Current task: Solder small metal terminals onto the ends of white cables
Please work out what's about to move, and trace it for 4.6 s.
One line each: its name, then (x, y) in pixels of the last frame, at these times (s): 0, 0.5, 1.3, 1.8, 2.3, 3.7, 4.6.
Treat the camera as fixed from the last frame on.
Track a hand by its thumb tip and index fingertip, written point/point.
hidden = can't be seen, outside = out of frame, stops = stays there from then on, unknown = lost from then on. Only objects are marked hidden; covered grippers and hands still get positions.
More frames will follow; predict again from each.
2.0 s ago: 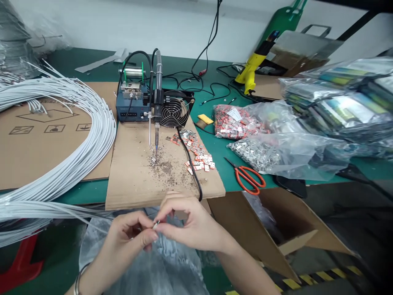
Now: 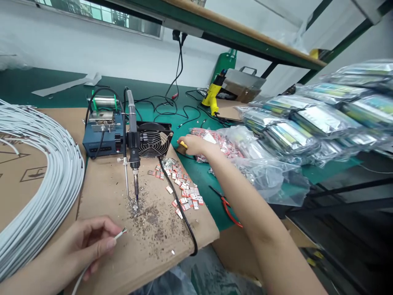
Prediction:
white cable: (83, 272) (71, 278) outside outside outside (87, 280) (95, 270)
brown cleaning sponge: (182, 149) (184, 149) (146, 210) (153, 198) (151, 210) (180, 153) (180, 153)
small silver and orange terminal: hidden hidden hidden hidden hidden (160, 191) (142, 205)
left hand: (125, 240)/(120, 243) (116, 237)/(112, 237) (94, 233)/(97, 234) (92, 233)/(97, 233) (90, 235)/(94, 234) (130, 219)/(124, 221) (135, 211)/(136, 215)
right hand: (185, 152)/(178, 144) (185, 149)/(186, 147) (148, 206)/(145, 207) (152, 197)/(149, 197) (149, 211)/(146, 208) (159, 192)/(160, 193) (139, 209)/(142, 204)

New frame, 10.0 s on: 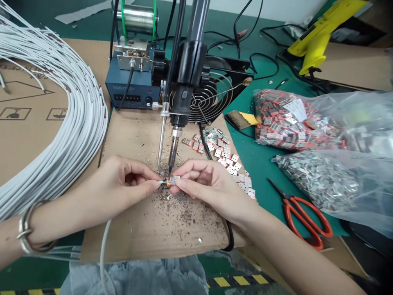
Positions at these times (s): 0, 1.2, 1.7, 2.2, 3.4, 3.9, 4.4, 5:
white cable: (104, 239) (105, 242) (105, 245) (108, 239) outside outside hidden hidden
small silver and orange terminal: (174, 181) (174, 183) (174, 183) (172, 182) outside outside hidden hidden
left hand: (159, 184)/(162, 189) (161, 184)/(164, 188) (161, 184)/(165, 190) (160, 183)/(162, 190) outside unknown
right hand: (171, 184)/(172, 180) (172, 188)/(173, 182) (171, 185)/(171, 182) (168, 188)/(171, 182) outside outside unknown

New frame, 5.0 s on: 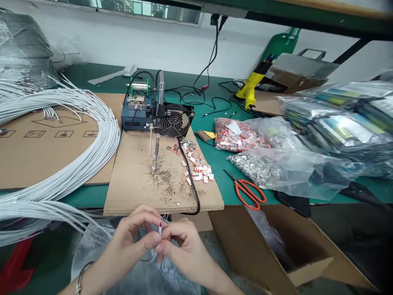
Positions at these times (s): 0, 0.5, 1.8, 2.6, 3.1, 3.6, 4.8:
white cable: (155, 252) (159, 246) (148, 229) (143, 253) (132, 230) (128, 216) (131, 187)
small silver and orange terminal: hidden hidden hidden hidden (205, 171) (202, 174) (160, 161)
left hand: (160, 230)/(163, 229) (168, 240)/(158, 254) (155, 229)/(153, 239) (155, 228)/(153, 236) (137, 204)/(133, 212) (151, 190)/(144, 194) (154, 165)/(156, 170)
right hand: (149, 245)/(159, 262) (158, 243)/(165, 243) (151, 226)/(147, 223) (153, 220)/(162, 228) (204, 173)/(200, 171) (202, 174)/(203, 177) (157, 161)/(159, 162)

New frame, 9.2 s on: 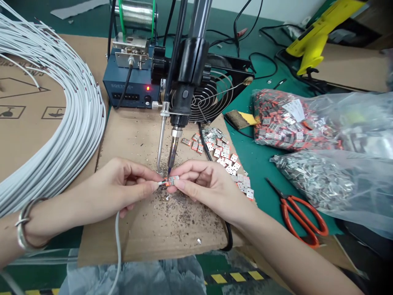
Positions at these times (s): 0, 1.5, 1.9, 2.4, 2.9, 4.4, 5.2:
white cable: (118, 242) (119, 243) (119, 244) (119, 244) (120, 244) (119, 251) (120, 250)
right hand: (170, 181)/(171, 179) (172, 185)/(171, 180) (172, 187)/(171, 182) (171, 187)/(171, 182) (172, 186)/(171, 182) (167, 189)/(170, 184) (171, 187)/(171, 182)

